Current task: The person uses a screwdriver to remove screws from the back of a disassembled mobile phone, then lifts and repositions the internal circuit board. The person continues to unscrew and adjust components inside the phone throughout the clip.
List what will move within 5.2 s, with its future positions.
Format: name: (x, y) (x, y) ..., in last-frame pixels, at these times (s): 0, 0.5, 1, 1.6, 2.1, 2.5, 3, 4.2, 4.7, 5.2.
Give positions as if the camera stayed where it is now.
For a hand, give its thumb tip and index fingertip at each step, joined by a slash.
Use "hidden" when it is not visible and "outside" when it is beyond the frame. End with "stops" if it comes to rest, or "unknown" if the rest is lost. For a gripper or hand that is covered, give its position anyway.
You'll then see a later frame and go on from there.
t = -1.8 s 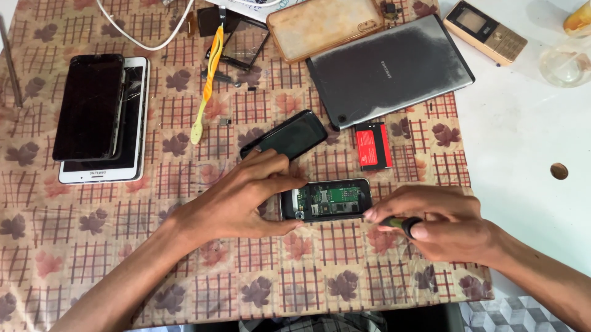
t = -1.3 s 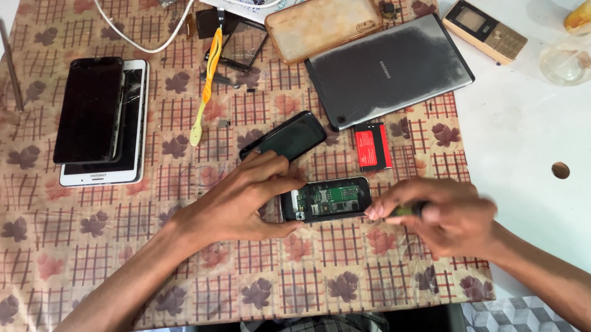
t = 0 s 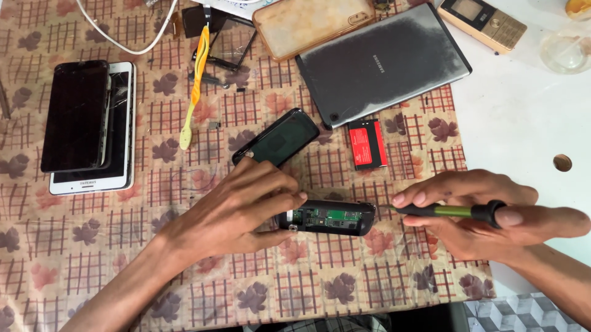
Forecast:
opened black phone with exposed green circuit board: (327, 218) (330, 218) (335, 205) (332, 208) (328, 206) (331, 204) stops
green and black screwdriver: (445, 211) (443, 223) (433, 218) (396, 216) (314, 226) (315, 237) (317, 242) (298, 233) (302, 243) (305, 236)
left hand: (287, 240)/(297, 202) (288, 238)/(298, 202) (300, 238)/(308, 187) (280, 234)/(309, 199) (280, 233)/(308, 201) (285, 250)/(305, 199) (291, 241)/(306, 195) (293, 247)/(308, 200) (288, 244)/(310, 205) (288, 242)/(310, 202)
right hand: (426, 220)/(418, 200) (414, 230)/(416, 208) (404, 219)/(412, 202) (383, 232)/(417, 208) (312, 242)/(318, 216) (308, 249)/(314, 241) (332, 250)/(316, 233) (298, 253)/(296, 240) (305, 234)/(305, 250) (314, 225)/(301, 248)

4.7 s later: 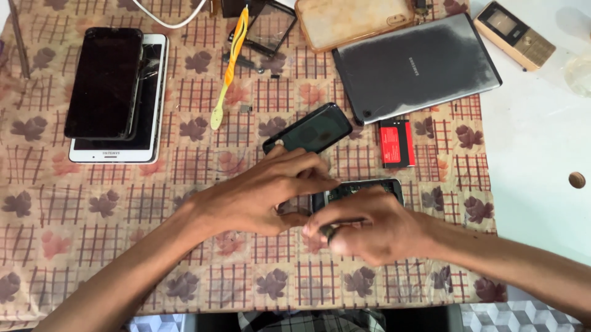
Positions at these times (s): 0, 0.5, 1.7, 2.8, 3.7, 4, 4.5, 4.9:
green and black screwdriver: (326, 231) (327, 225) (328, 225) (325, 218) (331, 213) (328, 217) stops
left hand: (306, 231)/(334, 194) (307, 229)/(335, 192) (306, 229)/(324, 202) (302, 226)/(324, 202) (307, 225)/(320, 200) (309, 228)/(324, 200) (325, 237)/(323, 195) (319, 233)/(312, 207)
right hand: (328, 223)/(331, 239) (334, 215)/(326, 236) (333, 233)/(321, 218) (330, 223)/(322, 227) (324, 229)/(330, 221) (340, 219)/(327, 222) (326, 240)/(331, 226) (322, 230)/(327, 224)

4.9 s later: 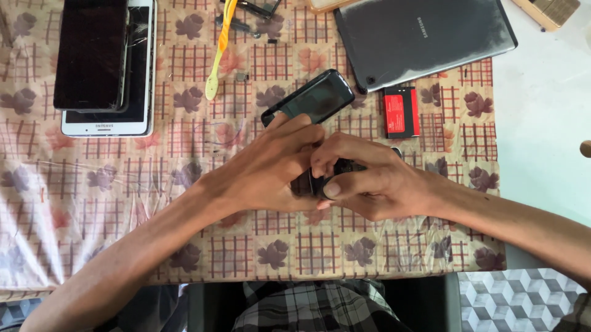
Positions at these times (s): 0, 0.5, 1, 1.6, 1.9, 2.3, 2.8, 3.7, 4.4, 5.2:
opened black phone with exposed green circuit board: (353, 171) (351, 164) stops
green and black screwdriver: (326, 188) (316, 167) (316, 157) (317, 158) (319, 158) (319, 159) (317, 166) (312, 170) (318, 162) (318, 161)
left hand: (320, 207)/(313, 180) (318, 181)/(304, 160) (317, 179)/(308, 155) (320, 176)/(307, 151) (320, 177)/(305, 157) (307, 175)/(314, 151) (298, 177)/(325, 144) (302, 185)/(302, 162) (302, 190)/(317, 153) (296, 181)/(311, 156)
right hand: (323, 204)/(327, 198) (314, 181)/(314, 170) (314, 182)/(311, 157) (315, 182)/(314, 157) (319, 177)/(317, 155) (319, 175)/(311, 157) (330, 162)/(316, 162) (314, 193)/(314, 173) (311, 173)/(307, 164) (310, 174)/(311, 172)

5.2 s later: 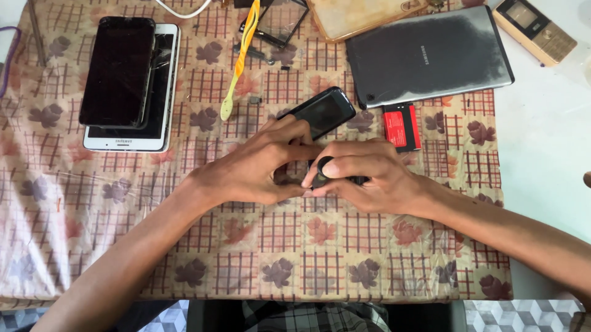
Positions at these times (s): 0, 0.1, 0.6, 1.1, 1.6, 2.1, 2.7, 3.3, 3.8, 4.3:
green and black screwdriver: (321, 173) (317, 177) (315, 176) (321, 170) (345, 139) (331, 157) (325, 176) (330, 185) (328, 169) (327, 175)
left hand: (300, 195)/(315, 172) (297, 192)/(323, 162) (303, 195)/(300, 175) (301, 192)/(320, 160) (301, 198)/(314, 164) (302, 199)/(317, 165) (301, 195)/(324, 161) (299, 194)/(326, 158) (302, 193)/(323, 160) (306, 198)/(313, 170)
right hand: (314, 187)/(314, 183) (318, 190)/(307, 190) (318, 197)/(321, 175) (321, 186)/(324, 160) (339, 156)/(364, 115) (328, 176)/(345, 137) (321, 191)/(324, 167) (320, 185)/(323, 182) (326, 183)/(332, 153) (324, 196)/(335, 169)

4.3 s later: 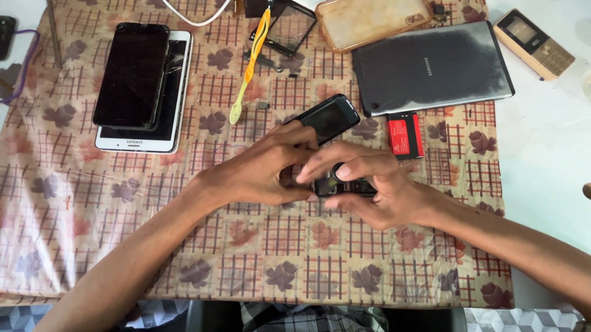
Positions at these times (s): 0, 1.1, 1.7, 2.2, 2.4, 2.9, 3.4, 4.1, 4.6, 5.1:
opened black phone with exposed green circuit board: (356, 183) (353, 182) (334, 161) (336, 177) (334, 177) (338, 164) (344, 162) (354, 175) (354, 173) (358, 176)
green and black screwdriver: (332, 180) (345, 175) (450, 132) (472, 128) (464, 128) (472, 127) (466, 121) (428, 138) (416, 146) (380, 163)
left hand: (309, 204)/(317, 177) (307, 208)/(327, 170) (310, 173)/(321, 122) (353, 198)/(363, 152) (337, 198)/(345, 152) (352, 187)/(353, 141) (325, 181)/(340, 121) (336, 210)/(347, 132) (332, 197)/(348, 140) (327, 195)/(347, 134)
right hand: (328, 202)/(341, 173) (338, 192)/(362, 158) (402, 162)/(420, 122) (422, 147)/(548, 87) (415, 144)/(576, 86) (417, 151)/(454, 106) (425, 149)/outside (389, 155)/(400, 116) (396, 167)/(416, 122) (370, 173)/(417, 146)

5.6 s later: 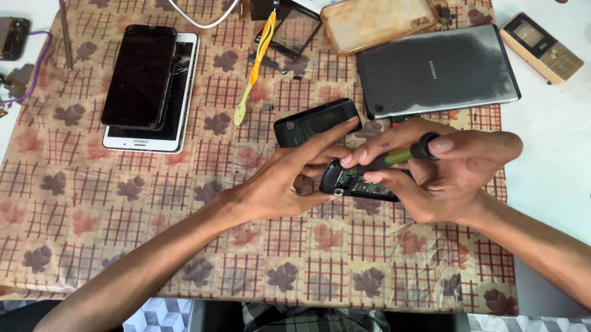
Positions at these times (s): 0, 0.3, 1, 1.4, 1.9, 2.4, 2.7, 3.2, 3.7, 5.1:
opened black phone with exposed green circuit board: (361, 182) (364, 180) (350, 175) (350, 174) (348, 171) (350, 179) (357, 190) (350, 191) stops
green and black screwdriver: (392, 159) (400, 155) (417, 142) (415, 143) (413, 144) (409, 146) (405, 147) (356, 185) (335, 195) (331, 206)
left hand: (331, 193)/(350, 121) (335, 197)/(351, 128) (315, 187)/(351, 151) (314, 188)/(349, 152) (321, 191)/(349, 147) (330, 202)/(342, 157) (338, 220)/(347, 168) (310, 217)/(337, 180) (307, 218)/(328, 176) (311, 208)/(337, 181)
right hand: (373, 174)/(417, 143) (377, 168)/(431, 134) (394, 155)/(450, 122) (391, 154)/(449, 124) (389, 158)/(444, 127) (388, 162)/(443, 123) (383, 161)/(432, 124) (355, 194)/(370, 164) (337, 209)/(346, 178) (323, 216)/(333, 203)

